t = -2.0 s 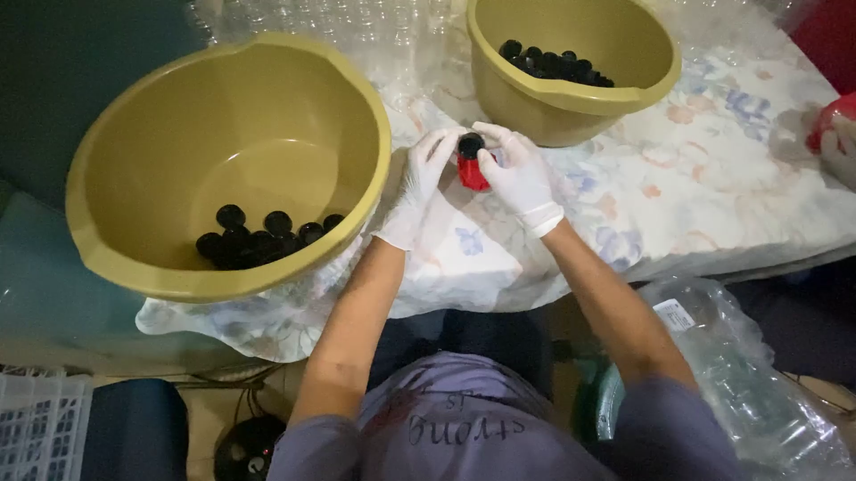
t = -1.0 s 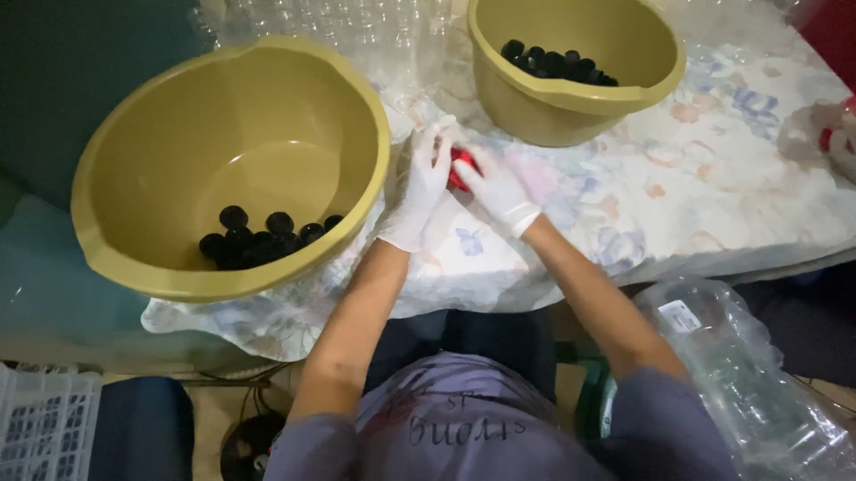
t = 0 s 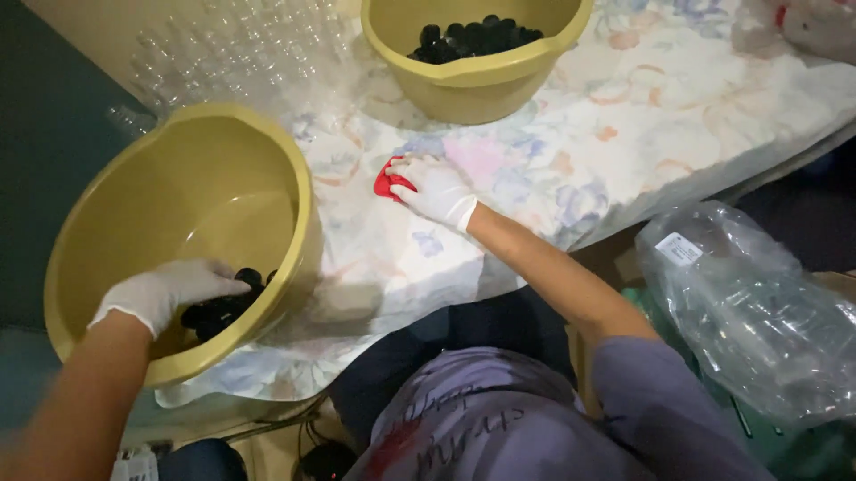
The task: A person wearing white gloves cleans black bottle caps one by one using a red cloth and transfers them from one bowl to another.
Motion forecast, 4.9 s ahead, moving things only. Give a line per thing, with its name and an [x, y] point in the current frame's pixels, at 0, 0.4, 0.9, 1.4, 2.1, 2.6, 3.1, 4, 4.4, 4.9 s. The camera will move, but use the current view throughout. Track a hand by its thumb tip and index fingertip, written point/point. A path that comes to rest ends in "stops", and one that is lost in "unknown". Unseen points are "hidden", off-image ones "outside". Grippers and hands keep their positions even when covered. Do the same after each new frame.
red cloth: [391, 180] [390, 179] [389, 181] [390, 180] [411, 128] [385, 161] stops
black bottle cap: hidden hidden hidden [182, 282] [384, 160] [369, 162] [382, 158] [382, 171] [378, 161] [375, 154]
left hand: [250, 288]/[241, 292] [249, 326]/[250, 327] [228, 325]/[273, 306] [200, 247]/[209, 212] [379, 139]/[377, 123] [345, 145]/[349, 129] [377, 149]/[370, 131] [378, 147]/[373, 131] [370, 147]/[369, 134] [370, 142]/[370, 129]
right hand: [394, 187]/[388, 172] [392, 185]/[387, 172] [393, 185]/[386, 172] [395, 185]/[387, 175] [413, 109]/[414, 99] [371, 161]/[368, 135] [377, 154]/[368, 140] [368, 172]/[362, 149] [368, 167]/[363, 146] [368, 164]/[367, 144]

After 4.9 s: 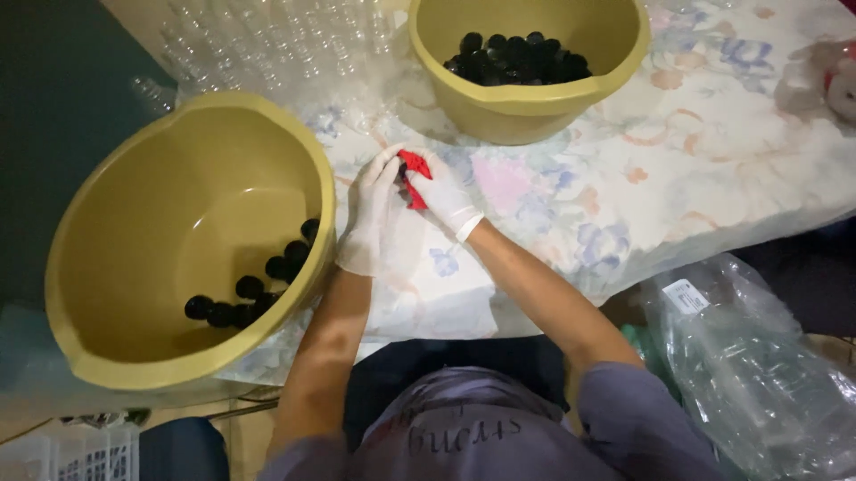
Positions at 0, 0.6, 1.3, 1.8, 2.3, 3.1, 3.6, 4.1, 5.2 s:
red cloth: [416, 176] [410, 146] [409, 136] [409, 139] [406, 143] [406, 142] [402, 141] [413, 132] [414, 128]
black bottle cap: [403, 170] [396, 135] [398, 123] [401, 130] [397, 128] [392, 124] [399, 124] [406, 123] [407, 117]
left hand: [400, 157]/[401, 143] [389, 122]/[385, 110] [391, 110]/[394, 99] [395, 117]/[392, 101] [395, 116]/[396, 109] [379, 108]/[381, 100] [393, 115]/[390, 109] [406, 115]/[395, 101] [413, 118]/[397, 91]
right hand: [394, 178]/[395, 157] [393, 133]/[396, 117] [395, 123]/[399, 107] [400, 131]/[396, 113] [391, 147]/[391, 118] [392, 132]/[389, 112] [397, 141]/[388, 112] [404, 121]/[397, 104] [409, 117]/[400, 95]

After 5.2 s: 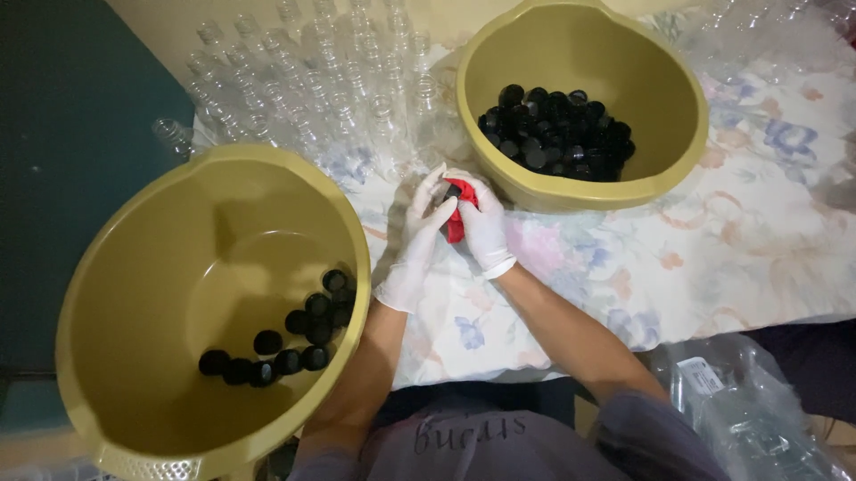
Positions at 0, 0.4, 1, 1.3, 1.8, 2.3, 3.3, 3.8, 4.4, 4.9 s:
black bottle cap: [451, 194] [453, 193] [449, 194] [448, 195] [451, 197] [448, 190] [444, 193] [448, 193] [434, 191] [434, 188]
left hand: [458, 196]/[442, 164] [458, 199]/[440, 164] [456, 196]/[438, 164] [452, 197]/[435, 165] [453, 189]/[438, 162] [452, 186]/[439, 161] [450, 199]/[436, 171] [449, 190]/[442, 165] [433, 180]/[415, 167] [422, 182]/[410, 172]

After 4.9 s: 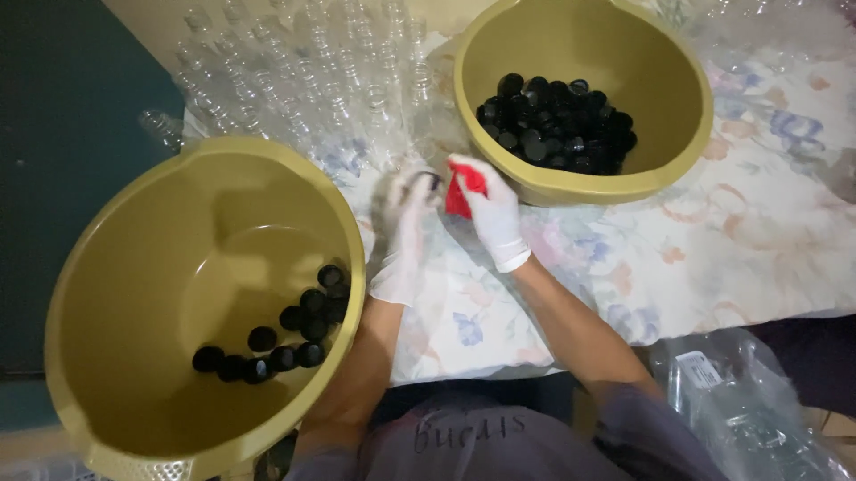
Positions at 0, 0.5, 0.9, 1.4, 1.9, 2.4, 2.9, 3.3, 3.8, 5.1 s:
red cloth: [463, 190] [457, 196] [452, 198] [463, 206] [466, 203] [467, 192] [467, 195] [467, 195] [462, 198] [462, 207]
black bottle cap: [429, 182] [435, 186] [440, 189] [446, 194] [448, 198] [456, 181] [458, 181] [459, 181] [453, 183] [451, 180]
left hand: [416, 175]/[404, 166] [453, 181]/[451, 181] [450, 182]/[444, 176] [456, 207]/[445, 162] [458, 212]/[454, 165] [452, 195]/[449, 193] [454, 206]/[453, 195] [459, 196]/[457, 188] [450, 197]/[450, 191] [444, 182]/[445, 183]
right hand: [459, 179]/[455, 158] [458, 173]/[446, 159] [457, 175]/[447, 157] [453, 171]/[452, 173] [447, 171]/[448, 175] [448, 174]/[455, 165] [460, 167]/[463, 169] [472, 160]/[464, 163] [453, 163]/[450, 168] [457, 166]/[456, 162]

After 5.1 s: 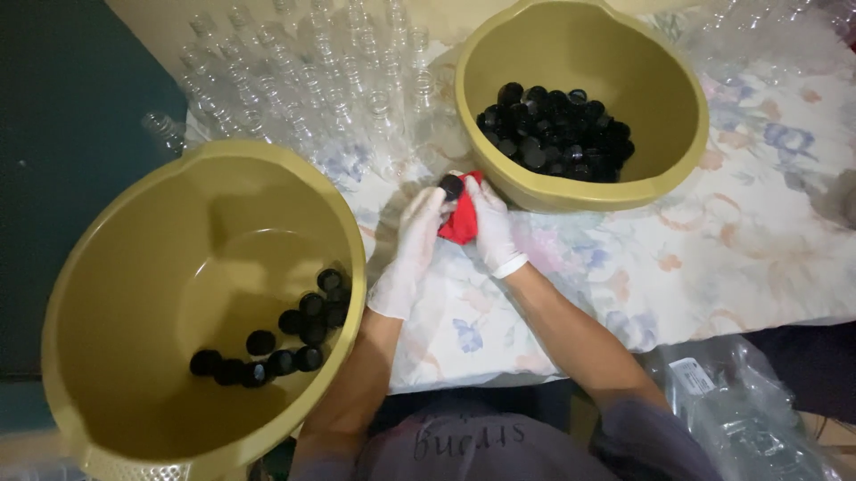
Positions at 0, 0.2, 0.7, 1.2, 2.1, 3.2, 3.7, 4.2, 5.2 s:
red cloth: [461, 214] [443, 217] [439, 207] [426, 208] [458, 192] [450, 198] [451, 202] [463, 190] [476, 190]
black bottle cap: [451, 187] [400, 171] [400, 176] hidden hidden hidden hidden hidden hidden
left hand: [444, 189]/[445, 189] [396, 179]/[400, 180] [394, 167]/[385, 175] [443, 197]/[441, 189] [463, 207]/[464, 207] [435, 192]/[436, 182] [440, 194]/[440, 189] [441, 193]/[442, 187] [461, 204]/[456, 185]
right hand: [457, 173]/[456, 169] [434, 200]/[439, 172] [442, 208]/[432, 196] [444, 208]/[425, 199] [465, 170]/[454, 183] [450, 189]/[452, 190] [438, 208]/[444, 199] [443, 194]/[453, 181] [459, 184]/[458, 197]

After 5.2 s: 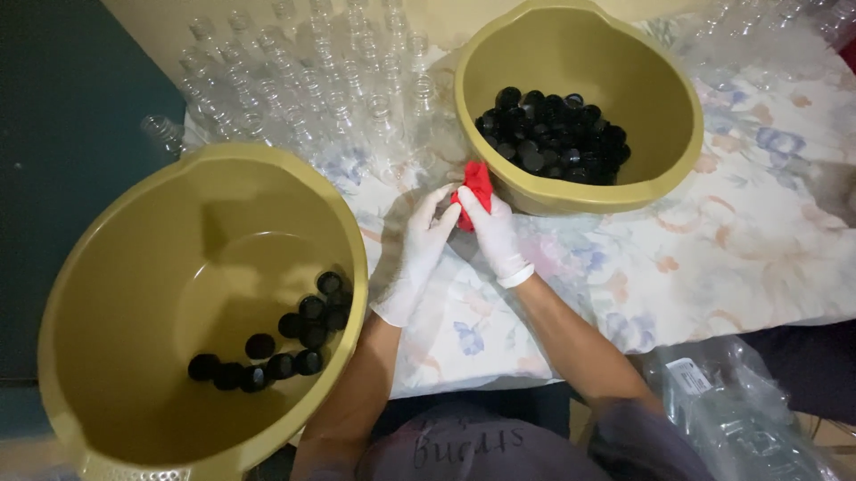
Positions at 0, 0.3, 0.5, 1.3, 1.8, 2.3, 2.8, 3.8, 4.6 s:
red cloth: [475, 192] [448, 222] [464, 210] [423, 221] [430, 224] [434, 227] [433, 225] [432, 224] [469, 192]
black bottle cap: hidden hidden hidden hidden hidden hidden hidden [265, 312] [445, 207]
left hand: [460, 206]/[454, 188] [438, 191]/[439, 186] [452, 192]/[449, 193] [507, 172]/[513, 142] [509, 273]/[536, 272] [394, 459]/[434, 429] [293, 334]/[289, 297] [246, 309]/[272, 300] [442, 200]/[451, 179]
right hand: [458, 187]/[457, 199] [431, 223]/[440, 204] [445, 209]/[453, 188] [435, 234]/[444, 210] [434, 234]/[434, 214] [432, 237]/[433, 213] [431, 238]/[435, 219] [428, 234]/[431, 210] [448, 201]/[455, 182]

